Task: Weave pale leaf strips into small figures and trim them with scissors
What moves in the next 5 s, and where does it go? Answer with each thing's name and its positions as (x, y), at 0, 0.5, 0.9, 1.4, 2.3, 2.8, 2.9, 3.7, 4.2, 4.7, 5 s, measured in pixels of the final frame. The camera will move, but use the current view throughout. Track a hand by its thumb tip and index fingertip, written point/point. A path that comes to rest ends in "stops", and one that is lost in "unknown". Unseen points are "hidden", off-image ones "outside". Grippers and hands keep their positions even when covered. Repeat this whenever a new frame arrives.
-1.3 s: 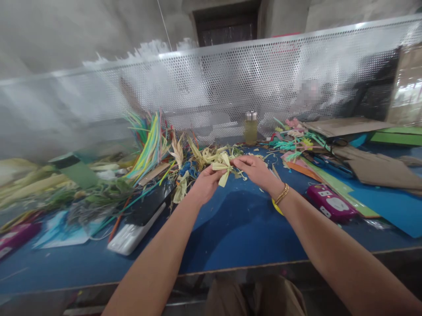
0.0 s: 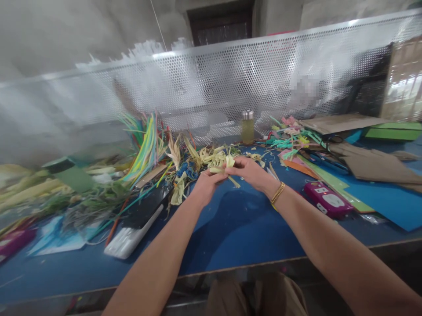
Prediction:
pale woven leaf figure: (226, 168) (233, 164) (232, 167) (223, 165) (221, 166) (224, 167) (223, 167) (221, 172) (229, 180) (226, 178) (226, 178)
right hand: (225, 170)/(225, 169) (232, 159)/(242, 166) (230, 162)/(232, 165) (224, 167)/(225, 173) (226, 168)/(226, 170) (230, 169)/(228, 169) (228, 169)/(228, 169) (230, 170)/(232, 172) (227, 169)/(228, 176) (226, 166)/(234, 170) (228, 164)/(235, 168)

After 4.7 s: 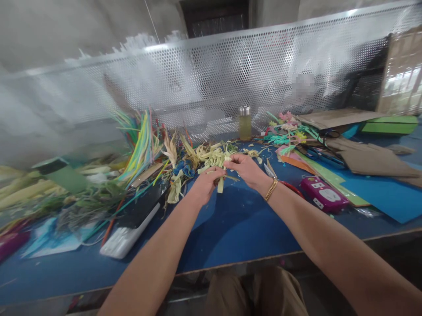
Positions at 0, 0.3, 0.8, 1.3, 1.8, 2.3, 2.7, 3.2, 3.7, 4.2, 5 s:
pale woven leaf figure: (222, 175) (222, 175) (216, 162) (222, 166) (221, 172) (222, 177) (222, 164) (228, 172) (230, 179) (226, 179) (226, 177)
left hand: (226, 172)/(223, 176) (227, 174)/(223, 177) (225, 173)/(210, 150) (225, 170)/(223, 166) (225, 172)/(223, 174) (225, 176)/(218, 181) (223, 169)/(220, 168) (225, 170)/(226, 172) (231, 181)/(229, 182) (227, 175)/(229, 177) (228, 176)/(224, 180)
right hand: (222, 163)/(230, 167) (224, 161)/(231, 165) (227, 157)/(235, 157) (228, 155)/(227, 160) (221, 166)/(224, 169) (222, 166)/(227, 172) (227, 160)/(231, 161) (224, 166)/(228, 170) (225, 163)/(222, 170) (224, 168)/(228, 171) (224, 162)/(229, 165)

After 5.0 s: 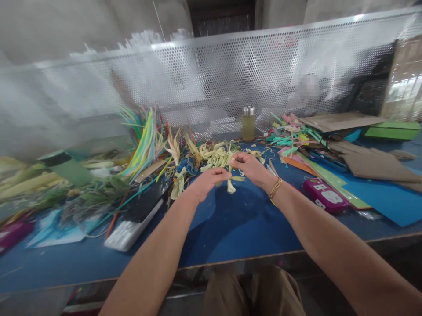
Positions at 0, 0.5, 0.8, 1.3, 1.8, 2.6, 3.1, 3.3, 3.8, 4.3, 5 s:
pale woven leaf figure: (230, 176) (231, 164) (227, 165) (224, 162) (224, 164) (225, 168) (222, 165) (224, 167) (226, 169) (221, 166) (220, 165)
left hand: (232, 175)/(228, 179) (231, 173)/(229, 167) (231, 170)/(229, 167) (226, 167)/(224, 165) (227, 169)/(224, 166) (228, 172)/(223, 170) (223, 168)/(218, 168) (227, 169)/(221, 168) (229, 170)/(226, 175) (225, 168)/(220, 175) (222, 164)/(217, 175)
right hand: (229, 161)/(233, 163) (236, 150)/(239, 155) (234, 151)/(238, 156) (228, 163)/(229, 157) (228, 167)/(228, 163) (226, 174)/(228, 168) (226, 165)/(227, 166) (226, 166)/(228, 165) (228, 169)/(229, 168) (230, 160)/(226, 173) (228, 162)/(225, 175)

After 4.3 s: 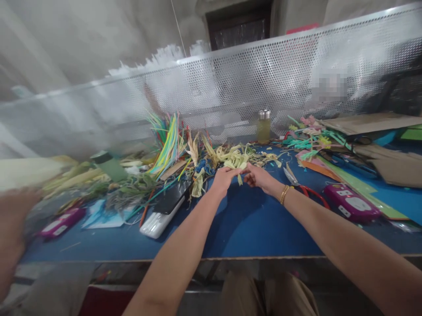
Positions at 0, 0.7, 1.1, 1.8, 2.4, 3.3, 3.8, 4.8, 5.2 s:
pale woven leaf figure: (238, 168) (237, 167) (237, 164) (240, 167) (242, 172) (243, 172) (244, 168) (243, 171) (244, 174)
left hand: (242, 169)/(237, 175) (239, 166)/(234, 176) (243, 167)/(239, 174) (242, 166)/(240, 172) (244, 170)/(242, 169) (239, 175)/(242, 180) (241, 171)/(244, 176) stops
right hand: (247, 162)/(243, 174) (245, 164)/(242, 176) (239, 176)/(243, 177) (245, 172)/(250, 175) (243, 171)/(247, 174) (248, 174)/(248, 177) (246, 167)/(250, 175) stops

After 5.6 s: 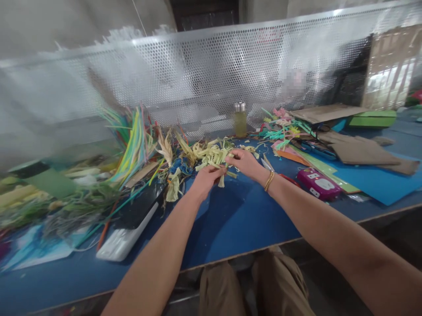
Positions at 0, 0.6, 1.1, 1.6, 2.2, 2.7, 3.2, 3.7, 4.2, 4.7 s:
pale woven leaf figure: (223, 170) (228, 173) (217, 159) (216, 162) (218, 158) (224, 162) (221, 162) (224, 161) (223, 162) (226, 159)
left hand: (229, 171)/(227, 172) (231, 175)/(232, 177) (220, 165)/(219, 163) (224, 165)/(220, 164) (222, 163)/(220, 167) (225, 164)/(224, 171) (223, 165)/(221, 171) (225, 164)/(222, 168) (223, 163)/(221, 168) (221, 161)/(223, 164)
right hand: (225, 159)/(228, 164) (220, 164)/(229, 170) (227, 163)/(224, 158) (223, 167)/(217, 159) (224, 159)/(224, 156) (223, 162)/(225, 153) (226, 151)/(225, 160) (221, 160)/(227, 161) (219, 160)/(224, 166) (225, 156)/(231, 162)

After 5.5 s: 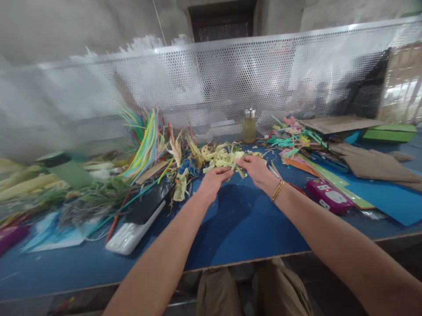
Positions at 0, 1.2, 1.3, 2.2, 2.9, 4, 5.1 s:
pale woven leaf figure: (235, 164) (231, 165) (231, 165) (232, 163) (234, 164) (227, 160) (227, 159)
left hand: (236, 173)/(233, 171) (233, 167)/(228, 176) (233, 167)/(227, 175) (231, 166)/(228, 170) (234, 169)/(233, 169) (227, 165)/(228, 170) (229, 165)/(225, 168)
right hand: (235, 159)/(241, 167) (231, 163)/(234, 171) (231, 164)/(233, 170) (232, 162)/(235, 166) (231, 164)/(237, 167) (236, 167)/(232, 171) (232, 167)/(233, 168)

